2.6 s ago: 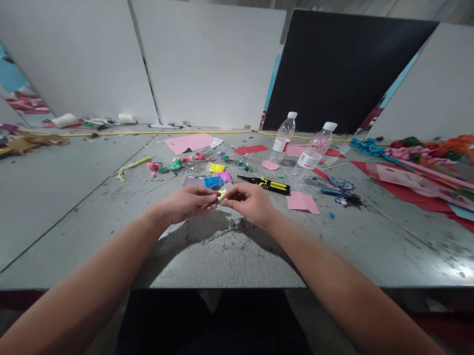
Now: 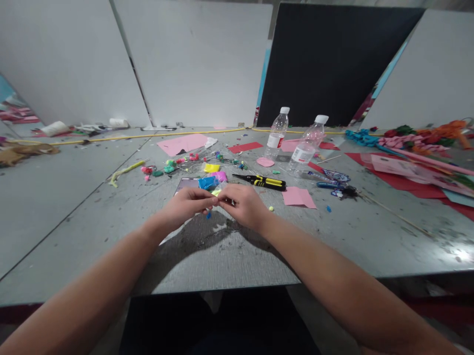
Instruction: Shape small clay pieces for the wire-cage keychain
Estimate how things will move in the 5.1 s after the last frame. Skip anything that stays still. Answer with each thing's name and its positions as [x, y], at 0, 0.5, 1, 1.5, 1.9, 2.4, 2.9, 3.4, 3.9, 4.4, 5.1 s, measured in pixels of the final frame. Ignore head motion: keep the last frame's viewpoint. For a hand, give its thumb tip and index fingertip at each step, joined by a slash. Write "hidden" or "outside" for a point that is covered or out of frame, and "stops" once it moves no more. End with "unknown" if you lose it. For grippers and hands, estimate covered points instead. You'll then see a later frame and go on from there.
right hand: [215, 202]/[216, 207] [216, 196]/[213, 199] [218, 200]/[211, 198] [217, 200]/[215, 205] [216, 198]/[216, 204] [212, 197]/[217, 203] [212, 202]/[214, 204] [212, 200]/[216, 201] [213, 200]/[221, 194] [214, 197]/[216, 197] [214, 200]/[211, 201]

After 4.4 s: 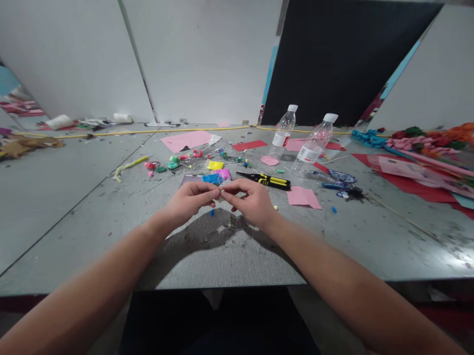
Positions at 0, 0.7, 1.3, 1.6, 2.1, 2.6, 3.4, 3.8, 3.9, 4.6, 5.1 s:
right hand: [219, 194]/[221, 194] [219, 197]/[215, 197] [224, 196]/[212, 197] [219, 196]/[218, 200] [222, 195]/[215, 196] [220, 195]/[219, 198] [222, 197]/[214, 197] [216, 199]/[215, 198] [216, 198]/[214, 198] [222, 196]/[216, 200] [220, 198]/[216, 203]

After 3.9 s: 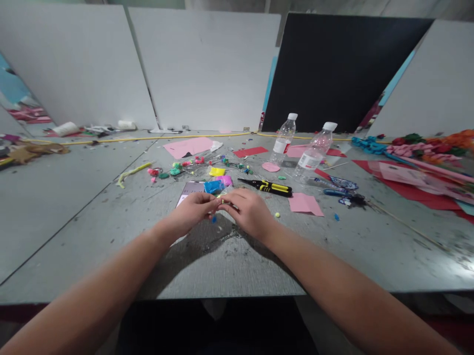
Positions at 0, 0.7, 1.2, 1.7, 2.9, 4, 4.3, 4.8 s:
right hand: [219, 205]/[217, 205] [225, 203]/[219, 207] [223, 204]/[219, 210] [207, 189]/[205, 196] [211, 193]/[206, 194] [229, 201]/[228, 206] [229, 212]/[233, 220] [235, 211]/[231, 221]

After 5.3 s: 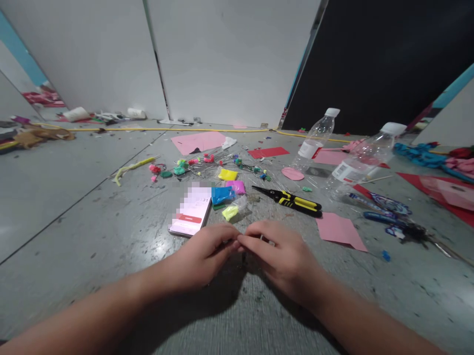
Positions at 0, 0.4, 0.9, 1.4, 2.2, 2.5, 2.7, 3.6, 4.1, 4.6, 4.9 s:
left hand: [246, 243]/[245, 258] [249, 245]/[239, 265] [245, 250]/[233, 252] [246, 246]/[249, 250] [241, 259]/[256, 241] [237, 241]/[246, 231] [242, 244]/[249, 239] [223, 207]/[223, 205] [230, 207]/[222, 215] [235, 230]/[233, 232] [235, 228]/[235, 225]
right hand: [247, 244]/[237, 248] [247, 243]/[243, 252] [248, 248]/[236, 249] [253, 244]/[234, 237] [258, 233]/[242, 231] [251, 235]/[242, 239] [255, 235]/[239, 233] [232, 235]/[231, 240] [229, 230]/[229, 232] [229, 226]/[227, 227] [232, 225]/[225, 226]

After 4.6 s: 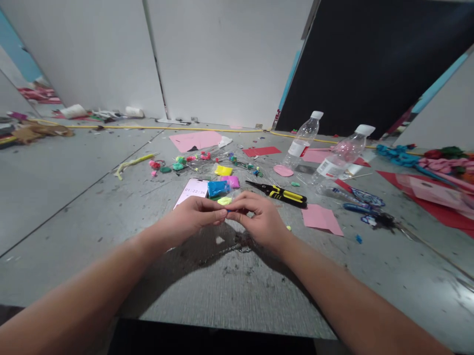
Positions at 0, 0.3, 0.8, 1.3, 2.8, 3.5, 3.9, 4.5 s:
left hand: [229, 215]/[227, 218] [229, 214]/[229, 212] [229, 216]/[231, 205] [230, 222]/[231, 217] [234, 222]/[239, 220] [231, 216]/[233, 211] [236, 219]/[229, 215] [235, 220]/[231, 215]
right hand: [223, 213]/[221, 213] [226, 212]/[220, 212] [229, 210]/[222, 212] [229, 218]/[221, 221] [232, 213]/[232, 219] [228, 215]/[232, 223] [234, 216]/[226, 219] [231, 215]/[225, 220]

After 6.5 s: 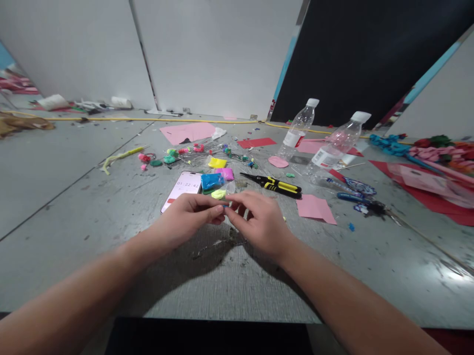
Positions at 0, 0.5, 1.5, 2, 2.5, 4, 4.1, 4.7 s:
left hand: [231, 212]/[229, 215] [231, 213]/[222, 223] [226, 210]/[222, 213] [227, 213]/[226, 215] [229, 206]/[222, 214] [229, 214]/[226, 208] [227, 213]/[225, 208] [228, 215]/[230, 210]
right hand: [226, 209]/[221, 208] [222, 209]/[224, 215] [224, 213]/[221, 220] [222, 214]/[225, 221] [219, 210]/[227, 216] stops

